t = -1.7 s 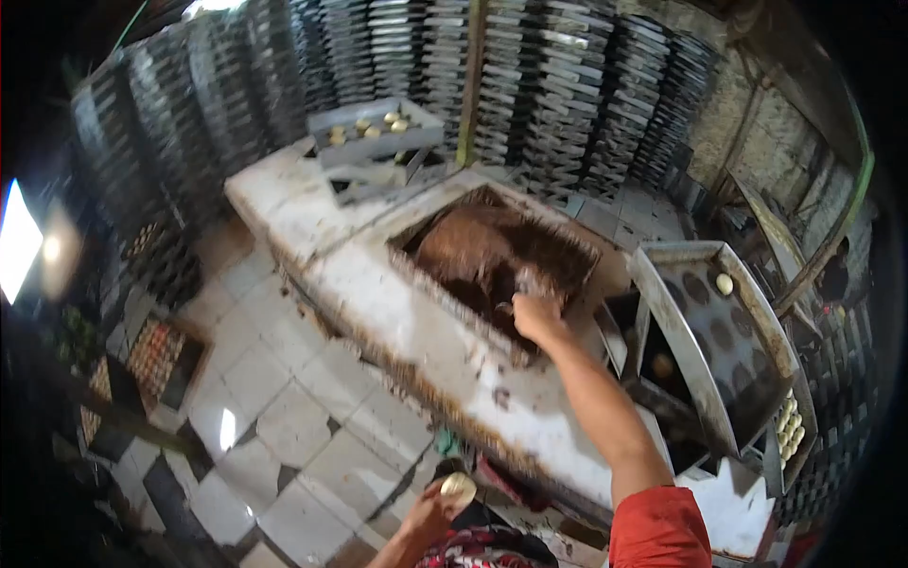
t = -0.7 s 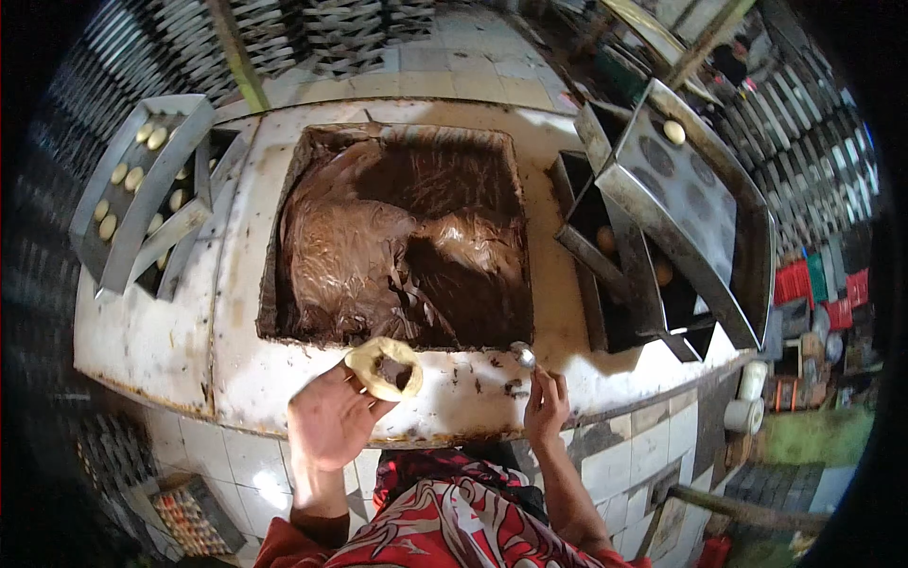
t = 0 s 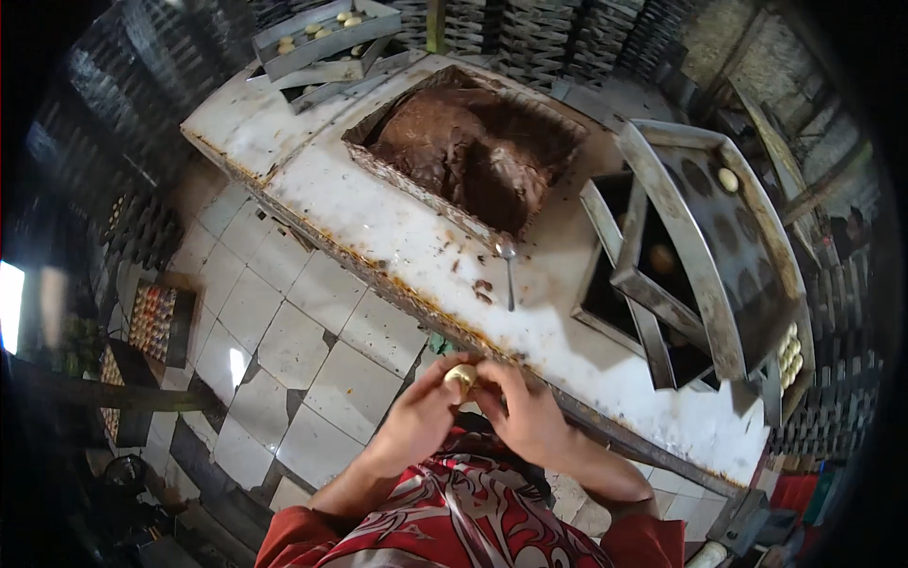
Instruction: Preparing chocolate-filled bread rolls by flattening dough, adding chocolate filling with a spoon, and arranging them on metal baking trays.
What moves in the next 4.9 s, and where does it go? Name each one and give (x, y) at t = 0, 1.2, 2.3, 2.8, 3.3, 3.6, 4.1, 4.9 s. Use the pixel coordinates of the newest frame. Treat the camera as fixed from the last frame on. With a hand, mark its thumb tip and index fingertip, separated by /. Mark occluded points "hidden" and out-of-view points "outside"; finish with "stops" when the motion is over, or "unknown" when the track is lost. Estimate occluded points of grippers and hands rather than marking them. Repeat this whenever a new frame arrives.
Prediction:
metal spoon: (509, 270) hidden hidden hidden (518, 274) (507, 261) (482, 205) (519, 265)
pale dough ball: (460, 379) (724, 426) (728, 300) stops
pale dough ball: hidden hidden (805, 370) (784, 404) (498, 466) (445, 371) (426, 238) (464, 341)
left hand: (454, 384)/(468, 360) (644, 473)/(645, 462) (671, 459)/(679, 427) (704, 432)/(705, 411) (464, 461)/(487, 443) (459, 367)/(445, 348) (423, 250)/(443, 246) (478, 336)/(484, 319)
right hand: (479, 399)/(481, 376) (712, 421)/(715, 420) (786, 368)/(784, 361) (754, 407)/(766, 399) (512, 303)/(522, 298) (499, 277)/(501, 270) (503, 221)/(501, 224) (484, 324)/(481, 325)

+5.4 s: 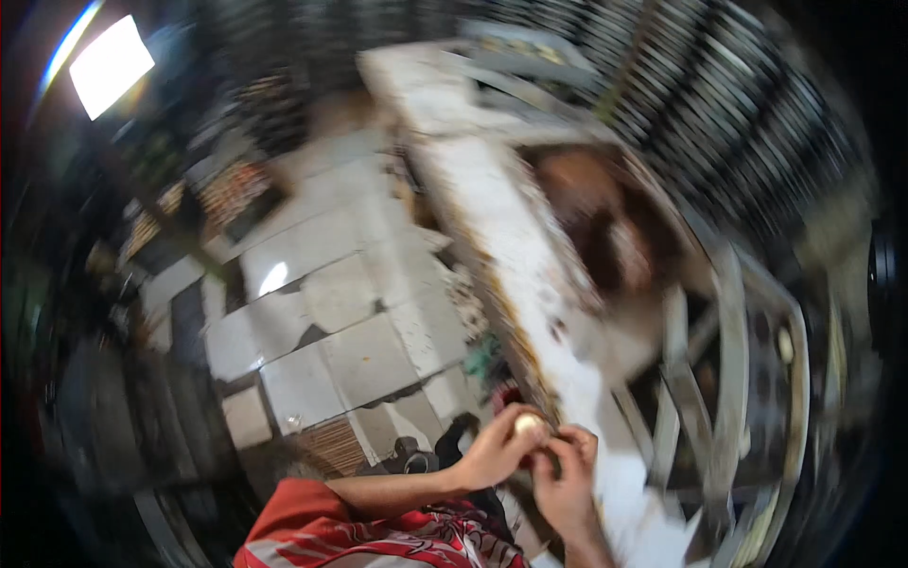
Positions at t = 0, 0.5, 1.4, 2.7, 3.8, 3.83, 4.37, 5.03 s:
metal spoon: (591, 324) (591, 324) (591, 324) (591, 324) (580, 284) (587, 301) (590, 328) (590, 328)
pale dough ball: (529, 426) (673, 551) (784, 456) (762, 433) stops
pale dough ball: hidden hidden hidden (522, 532) (574, 208) (575, 208) (537, 365) (574, 518)
left hand: (539, 434)/(545, 421) (650, 561)/(676, 546) (612, 547)/(627, 533) (492, 503)/(511, 488) (552, 213)/(573, 217) (550, 212)/(571, 214) (530, 376)/(542, 359) (566, 518)/(573, 498)
right hand: (542, 457)/(550, 444) (660, 558)/(660, 558) (761, 469)/(775, 453) (547, 486)/(550, 482) (575, 314)/(586, 290) (578, 328)/(590, 307) (546, 366)/(544, 366) (577, 529)/(584, 526)

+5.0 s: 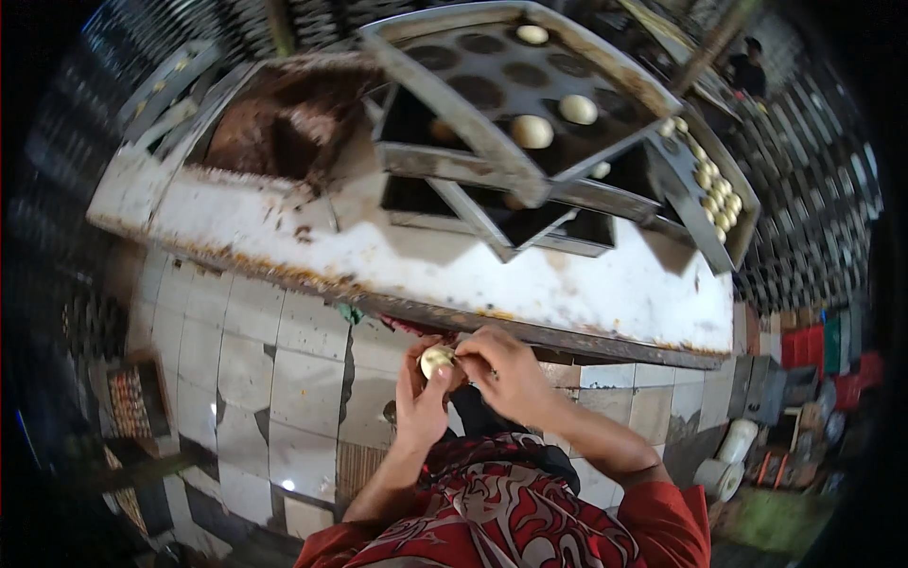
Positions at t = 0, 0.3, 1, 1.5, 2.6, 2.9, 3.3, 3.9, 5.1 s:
metal spoon: (329, 207) (329, 207) (329, 207) (329, 207) (329, 207) (352, 182) (285, 165) (307, 193) (329, 209)
pale dough ball: (437, 362) (610, 304) (627, 323) (623, 98) stops
pale dough ball: hidden hidden hidden hidden (416, 399) (349, 313) (313, 286) (229, 186) (555, 319)
left hand: (447, 364)/(441, 341) (608, 313)/(609, 289) (575, 348)/(582, 325) (545, 354)/(561, 330) (429, 417)/(416, 389) (354, 318)/(350, 305) (316, 297)/(326, 285) (212, 194)/(233, 181) (567, 327)/(562, 307)
right hand: (465, 366)/(465, 359) (617, 336)/(617, 328) (608, 324)/(612, 315) (613, 105)/(621, 99) (360, 318)/(366, 325) (348, 202)/(354, 195) (304, 169)/(308, 169) (327, 218)/(319, 202) (569, 363)/(569, 346)

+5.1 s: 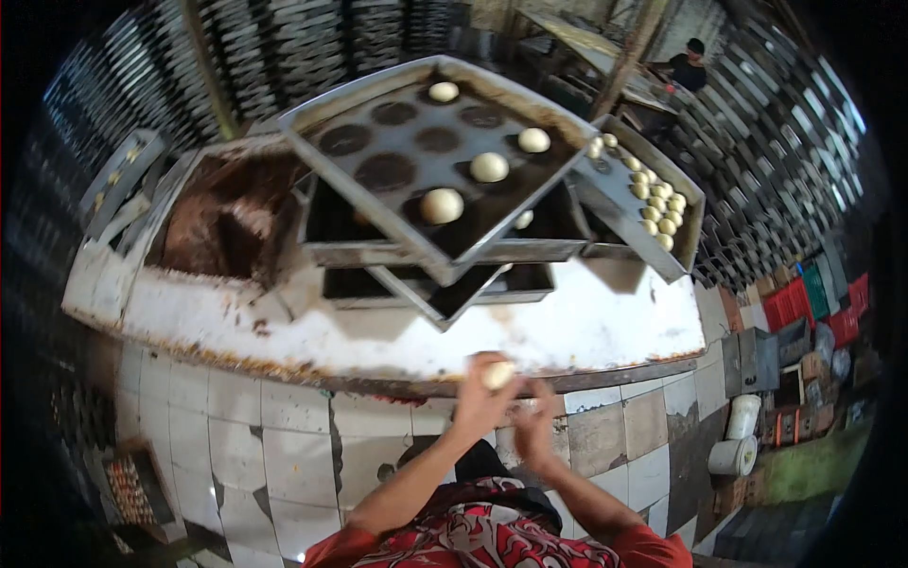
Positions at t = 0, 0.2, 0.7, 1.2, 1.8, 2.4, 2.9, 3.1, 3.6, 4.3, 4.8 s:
metal spoon: (278, 298) (278, 298) (278, 298) (278, 298) hidden hidden (266, 290) (206, 269) (202, 279) (276, 295) (276, 295)
pale dough ball: (498, 375) (568, 336) (563, 342) (409, 146) (379, 167) stops
pale dough ball: hidden hidden hidden hidden (646, 221) (385, 470) (266, 379) (267, 331) (203, 315) (259, 379) (359, 414)
left hand: (513, 379)/(503, 362) (580, 375)/(580, 333) (543, 403)/(541, 370) (476, 420)/(495, 386) (490, 386)/(494, 374) (390, 474)/(387, 454) (275, 380)/(265, 367) (274, 351)/(267, 330) (186, 317)/(199, 303) (244, 374)/(243, 348) (362, 415)/(370, 401)
right hand: (525, 410)/(522, 394) (599, 331)/(593, 328) (557, 334)/(557, 331) (411, 171)/(413, 151) (651, 222)/(646, 218) (391, 530)/(377, 516) (277, 303)/(276, 296) (226, 271)/(228, 271) (218, 283)/(216, 278) (239, 357)/(240, 357) (374, 421)/(369, 405)

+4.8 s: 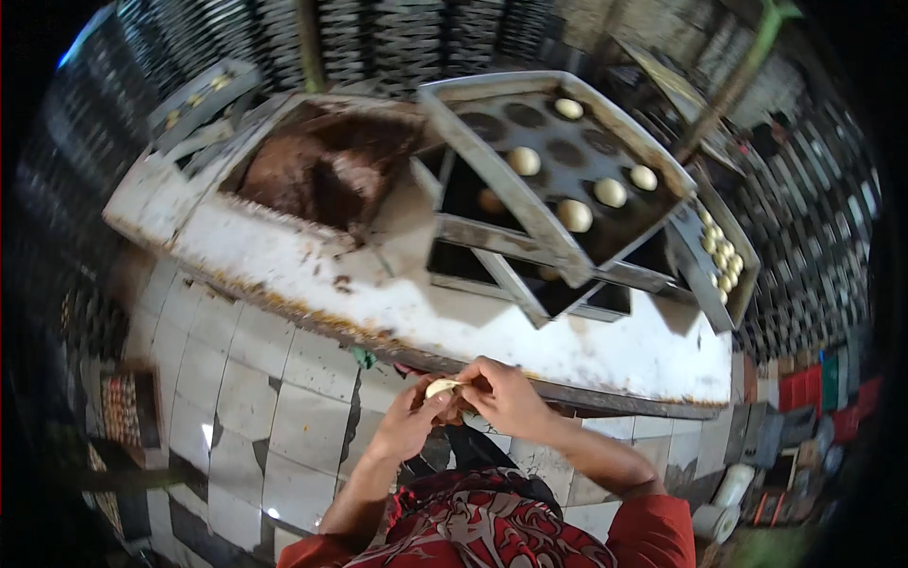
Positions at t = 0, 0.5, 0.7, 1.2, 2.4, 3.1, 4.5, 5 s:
pale dough ball: (443, 390) (646, 350) (634, 388) (677, 334) (567, 145) stops
pale dough ball: hidden hidden hidden hidden (668, 345) (352, 423) (306, 313) (364, 422)
left hand: (449, 392)/(456, 379) (630, 365)/(642, 346) (581, 380)/(583, 360) (544, 402)/(555, 384) (605, 402)/(609, 378) (358, 422)/(355, 406) (301, 321)/(316, 297) (375, 420)/(383, 405)
right hand: (462, 399)/(462, 383) (634, 354)/(633, 344) (622, 383)/(622, 375) (657, 342)/(661, 328) (662, 361)/(663, 355) (375, 275)/(388, 258) (350, 303)/(346, 296) (387, 432)/(382, 414)

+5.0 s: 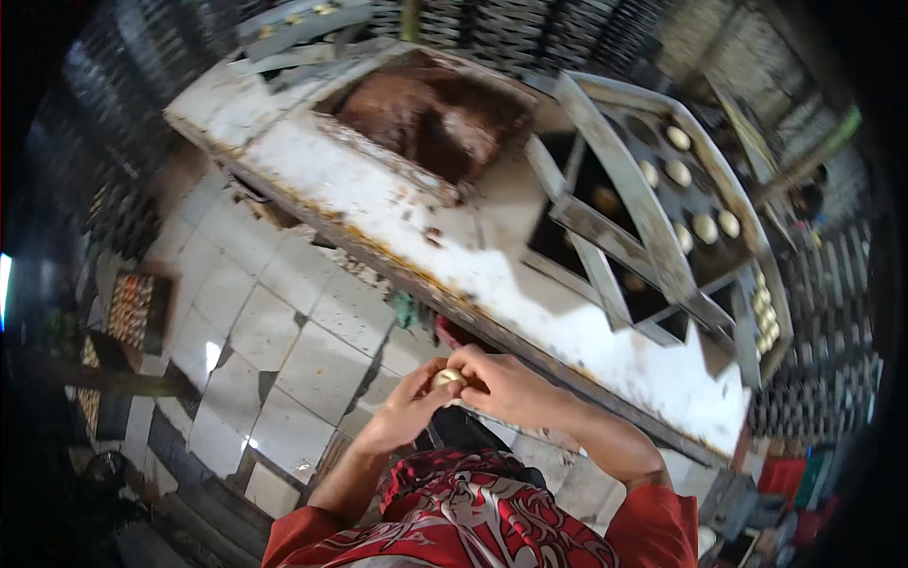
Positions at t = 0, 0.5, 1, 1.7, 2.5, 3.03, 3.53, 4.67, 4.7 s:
pale dough ball: (448, 379) (674, 396) (691, 399) (757, 184) (712, 179) stops
pale dough ball: hidden (751, 257) (751, 257) (750, 253) (749, 248) (544, 457) (425, 296) (416, 186) (424, 196)
left hand: (456, 380)/(466, 366) (673, 402)/(679, 386) (605, 413)/(607, 401) (608, 399)/(621, 382) (652, 420)/(640, 404) (548, 443)/(533, 418) (435, 303)/(431, 292) (390, 188)/(406, 182) (400, 200)/(416, 193)
right hand: (464, 395)/(464, 375) (667, 419)/(661, 416) (683, 392)/(680, 394) (752, 180)/(753, 180) (741, 247)/(742, 249) (544, 408)/(531, 399) (475, 234)/(480, 231) (492, 239)/(491, 224) (491, 236)/(490, 221)

